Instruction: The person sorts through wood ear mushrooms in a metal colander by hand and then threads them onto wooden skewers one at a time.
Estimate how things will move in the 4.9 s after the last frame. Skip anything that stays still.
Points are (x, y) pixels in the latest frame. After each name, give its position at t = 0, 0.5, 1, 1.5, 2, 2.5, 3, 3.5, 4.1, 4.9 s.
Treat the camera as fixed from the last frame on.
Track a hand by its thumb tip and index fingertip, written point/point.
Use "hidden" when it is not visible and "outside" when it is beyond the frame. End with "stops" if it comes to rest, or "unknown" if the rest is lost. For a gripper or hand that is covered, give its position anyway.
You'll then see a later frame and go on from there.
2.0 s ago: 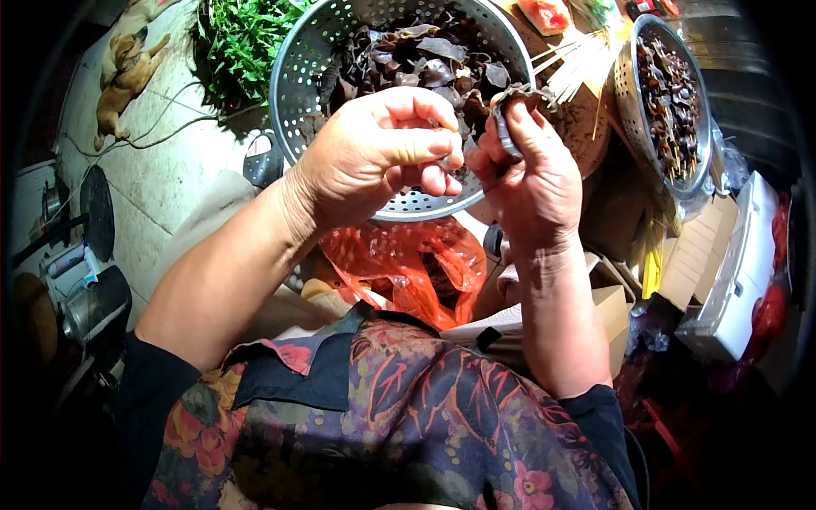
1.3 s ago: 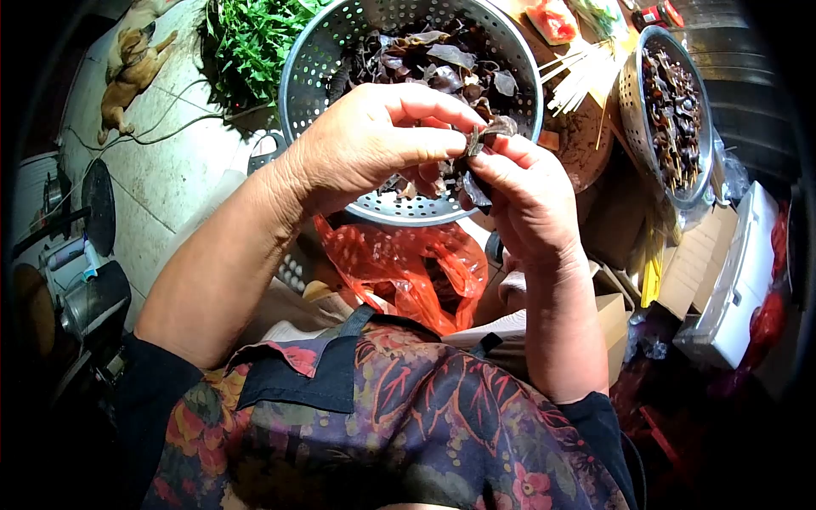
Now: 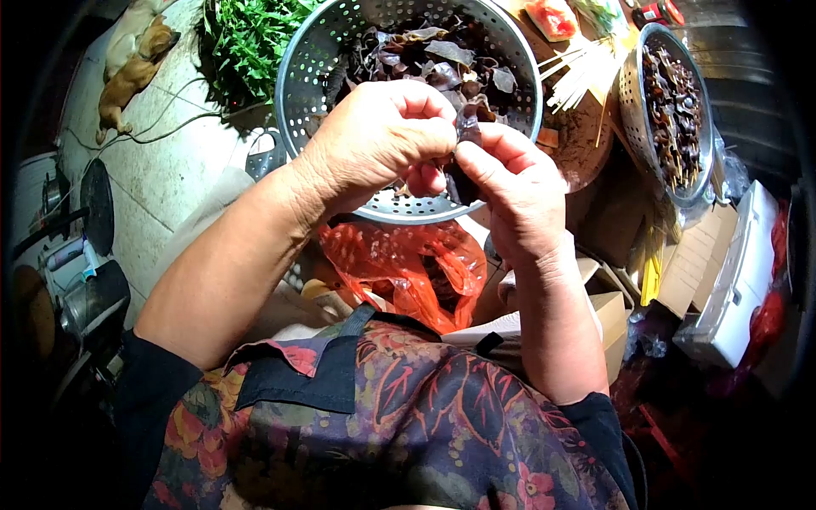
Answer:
dark wood ear mushroom piece: (464, 150) (450, 149) (473, 100) (467, 101) hidden hidden hidden hidden hidden hidden
brown wood ear mushroom piece: hidden hidden hidden hidden hidden hidden (482, 117) (443, 161) stops
left hand: (459, 134)/(457, 133) (416, 108)/(411, 110) (261, 55)/(260, 68) (281, 165)/(286, 152) (345, 234)/(344, 225) (361, 248)/(361, 241) (377, 240)/(377, 233) (434, 139)/(435, 137) (437, 149)/(438, 141) (436, 160)/(433, 168)
right hand: (467, 147)/(458, 135) (459, 152)/(460, 137) (474, 117)/(475, 86) (453, 127)/(464, 91) (411, 192)/(430, 116) (367, 118)/(394, 63) (482, 125)/(489, 109) (443, 149)/(445, 148) (445, 158)/(443, 153) (445, 158)/(445, 160)

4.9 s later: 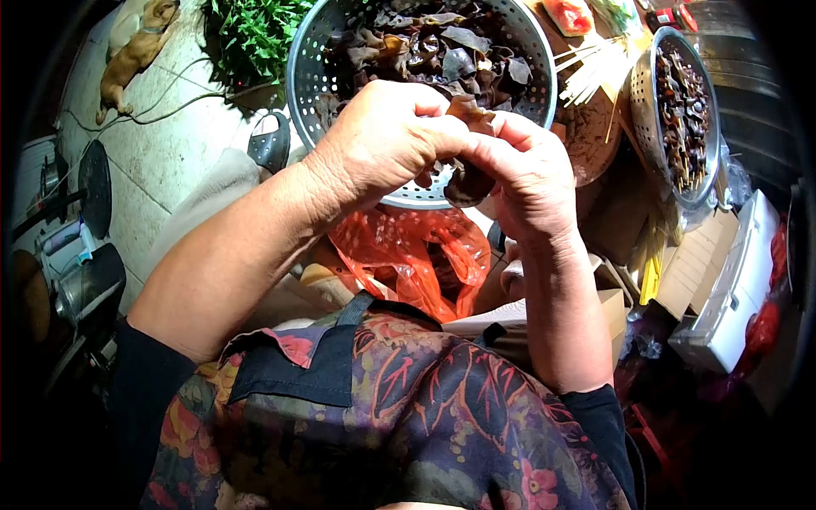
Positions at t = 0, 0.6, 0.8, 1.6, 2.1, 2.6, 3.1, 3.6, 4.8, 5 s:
brown wood ear mushroom piece: (469, 143) (506, 123) (498, 116) hidden hidden hidden hidden hidden hidden hidden
glossy wood ear mushroom piece: hidden hidden hidden (405, 127) (421, 102) (462, 114) (459, 125) (453, 133) hidden hidden
left hand: (457, 141)/(452, 150) (413, 67)/(424, 74) (379, 51)/(401, 39) (385, 53)/(394, 33) (423, 96)/(422, 98) (461, 100)/(460, 106) (457, 119)/(455, 122) (453, 140)/(450, 141) (371, 29)/(361, 4) (378, 39)/(370, 12)
right hand: (468, 140)/(466, 142) (518, 115)/(502, 105) (509, 119)/(498, 105) (405, 141)/(418, 125) (445, 110)/(431, 104) (473, 119)/(470, 115) (477, 124)/(471, 123) (465, 140)/(465, 137) (482, 135)/(495, 100) (433, 152)/(446, 106)

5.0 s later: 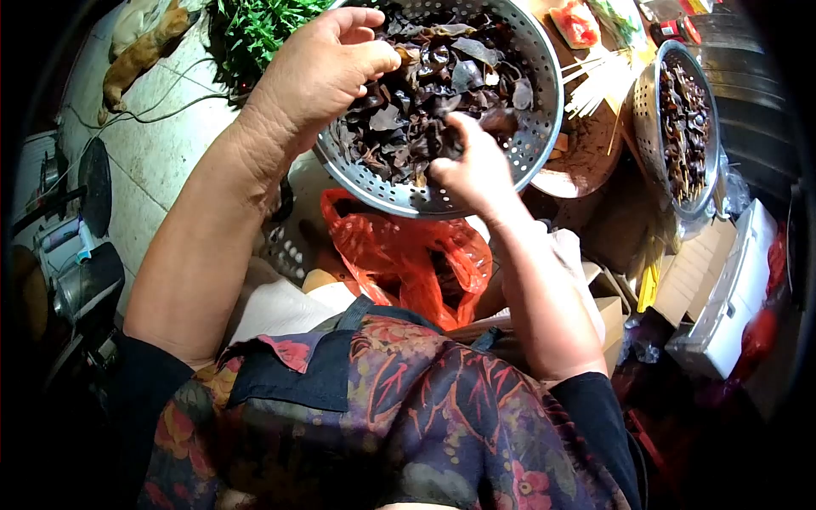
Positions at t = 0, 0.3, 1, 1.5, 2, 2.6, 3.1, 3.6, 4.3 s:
grey wood ear mushroom piece: hidden hidden (424, 133) (389, 98) (372, 77) (405, 51) stops
reddish-brown wood ear mushroom piece: hidden hidden hidden hidden (458, 120) (460, 128) (477, 173) (482, 246) (476, 284)
left hand: (395, 52)/(386, 22) (418, 82)/(415, 48) (423, 134)/(430, 123) (401, 77)/(423, 77) (384, 56)/(413, 44) (444, 131)/(442, 123) (475, 193)/(471, 182) (486, 274)/(483, 258) (506, 303)/(503, 284)
right hand: (441, 163)/(455, 118) (401, 200)/(405, 146) (406, 237)/(408, 205) (476, 180)/(485, 150) (496, 141)/(525, 107) (466, 148)/(458, 135) (499, 194)/(486, 179) (510, 251)/(494, 243) (510, 295)/(506, 294)

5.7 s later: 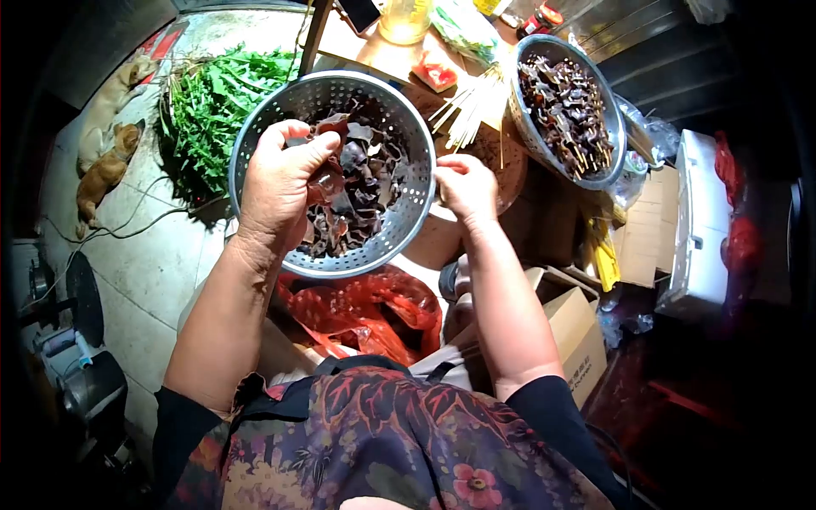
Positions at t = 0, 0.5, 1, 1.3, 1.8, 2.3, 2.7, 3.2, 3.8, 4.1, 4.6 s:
reddish-brown wood ear mushroom piece: (329, 150) (357, 150) (353, 132) (369, 141) (352, 164) (330, 198) (332, 199) (288, 161) (293, 160) (303, 163) (302, 185)
bunch of wooden skewers: (477, 105) (477, 105) (479, 108) (495, 107) (484, 104) (332, 186) (349, 169) (354, 202) stops
single wooden skewer: hidden hidden hidden hidden hidden hidden (338, 174) (332, 209) (335, 213) (339, 212) (335, 220)
left hand: (330, 136)/(317, 132) (343, 119)/(333, 131) (329, 105)/(350, 107) (353, 119)/(368, 117) (351, 147)/(355, 132) (339, 173)/(346, 180) (341, 176)/(346, 184) (296, 173)/(293, 141) (300, 173)/(297, 141) (309, 173)/(307, 146) (302, 163)/(309, 164)
right hand: (435, 173)/(440, 165) (486, 137)/(492, 148) (467, 129)/(465, 135) (487, 131)/(485, 133) (480, 134)/(469, 137) (371, 249)/(360, 262) (368, 218)/(356, 221) (366, 252)/(364, 244) (364, 250)/(364, 243) (365, 247)/(363, 240) (364, 255)/(363, 246)

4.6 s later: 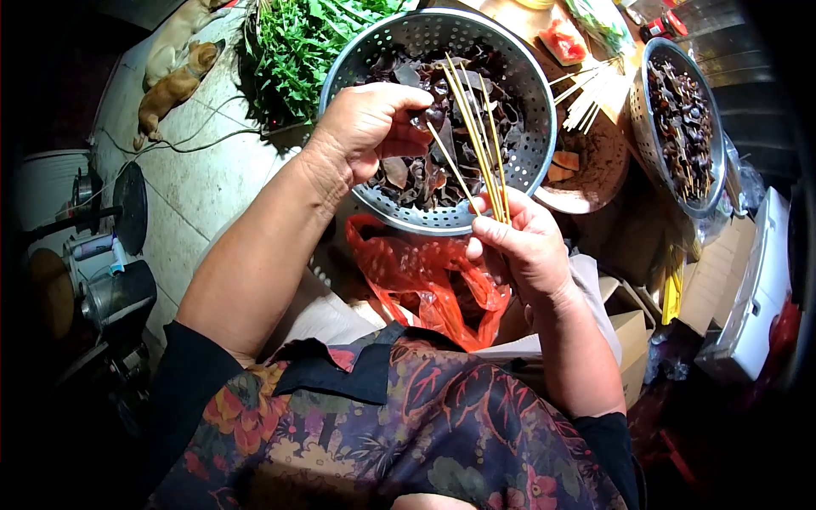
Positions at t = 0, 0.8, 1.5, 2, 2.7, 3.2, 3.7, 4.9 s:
reddish-brown wood ear mushroom piece: (416, 120) (431, 107) (438, 117) (439, 113) (460, 121) (466, 133) (461, 142) (464, 135)
bunch of wooden skewers: (485, 153) (494, 145) (490, 150) (497, 146) (505, 145) (508, 144) (501, 146) (502, 143)
single wooden skewer: (454, 168) (461, 160) (458, 164) (464, 159) (472, 158) (472, 150) (466, 154) (461, 144)
left hand: (425, 93)/(431, 98) (419, 89)/(428, 79) (428, 98)/(438, 93) (435, 101)/(435, 78) (448, 110)/(446, 90) (455, 116)/(454, 101) (437, 97)/(436, 79) (442, 99)/(438, 91)
right hand: (481, 219)/(478, 207) (483, 210)/(482, 199) (483, 215)/(480, 205) (485, 208)/(480, 197) (495, 207)/(494, 197) (493, 199)/(490, 191) (489, 208)/(486, 196) (494, 197)/(489, 195)

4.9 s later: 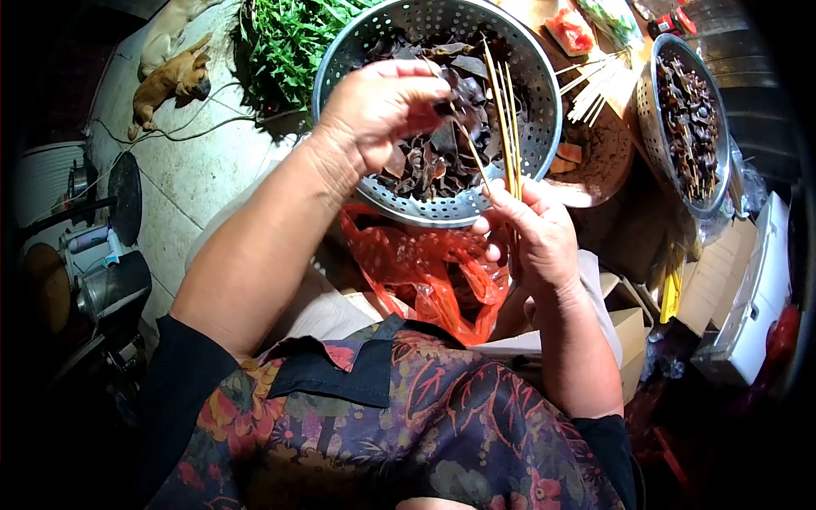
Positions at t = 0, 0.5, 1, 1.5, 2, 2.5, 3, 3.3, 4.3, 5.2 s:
reddish-brown wood ear mushroom piece: (467, 122) (475, 125) (486, 154) (487, 150) (483, 150) (484, 153) (480, 153) (473, 136) (498, 163) (483, 183)
bunch of wooden skewers: (507, 133) (515, 133) (517, 128) (530, 130) (521, 129) (523, 130) (517, 128) (541, 122) (534, 126) (549, 138)
single wooden skewer: (464, 133) (452, 100) (458, 98) (469, 95) (466, 98) (468, 99) (461, 103) (457, 107) (479, 112) (453, 127)
curled wood ear mushroom piece: hidden hidden hidden hidden hidden hidden hidden hidden (407, 122) (402, 47)
left hand: (444, 84)/(440, 76) (457, 113)/(459, 99) (478, 149)/(475, 127) (484, 142)/(485, 122) (484, 154)/(486, 137) (487, 121)/(488, 121) (476, 122)/(475, 129) (461, 103)/(463, 105) (431, 159)/(414, 155) (391, 48)/(386, 41)
right hand: (498, 190)/(492, 188) (497, 195)/(489, 171) (497, 182)/(489, 180) (506, 183)/(497, 183) (503, 187)/(494, 177) (499, 187)/(491, 183) (493, 185)/(487, 183) (523, 171)/(512, 163) (495, 181)/(493, 183) (495, 208)/(492, 210)

